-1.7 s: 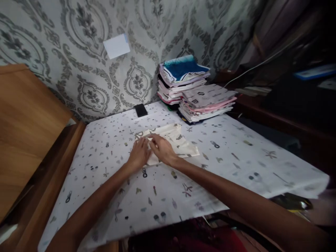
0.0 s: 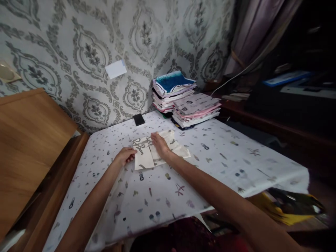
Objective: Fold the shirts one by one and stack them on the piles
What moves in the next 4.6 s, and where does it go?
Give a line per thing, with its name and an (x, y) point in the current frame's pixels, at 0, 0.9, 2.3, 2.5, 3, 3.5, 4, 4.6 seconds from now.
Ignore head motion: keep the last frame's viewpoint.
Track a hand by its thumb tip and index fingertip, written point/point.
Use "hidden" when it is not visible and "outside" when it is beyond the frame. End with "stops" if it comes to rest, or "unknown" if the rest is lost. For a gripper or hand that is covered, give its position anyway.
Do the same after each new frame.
cream printed shirt: (156, 150) (169, 141) (170, 148) (169, 148) (168, 150) (169, 146) (168, 146) (176, 145)
left hand: (141, 150)/(135, 153) (175, 140)/(176, 137) (156, 133)/(158, 132) (157, 132)/(156, 133) (159, 129)/(156, 131) (166, 164)/(168, 164) (163, 170)/(165, 170) (170, 139)/(173, 134)
right hand: (157, 131)/(150, 132) (185, 124)/(168, 127) (167, 132)/(164, 128) (166, 134)/(163, 130) (161, 138)/(161, 131) (160, 139)/(160, 134) (157, 139)/(156, 135) (155, 165)/(152, 153)

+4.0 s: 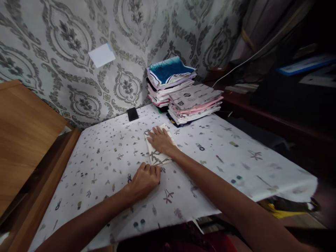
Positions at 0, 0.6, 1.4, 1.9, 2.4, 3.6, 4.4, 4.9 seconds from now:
cream printed shirt: (160, 146) (168, 145) (163, 147) (148, 146) (149, 148) (187, 103) (196, 97) (196, 94)
left hand: (152, 173)/(155, 172) (161, 138)/(166, 132) (145, 140)/(143, 139) (131, 143)/(130, 140) (150, 149)/(143, 140) (168, 100)/(162, 101) (151, 111)/(148, 108) (140, 116)/(131, 114)
right hand: (148, 138)/(149, 133) (143, 168)/(142, 154) (158, 131)/(155, 127) (166, 136)/(165, 135) (150, 140)/(149, 134) unknown

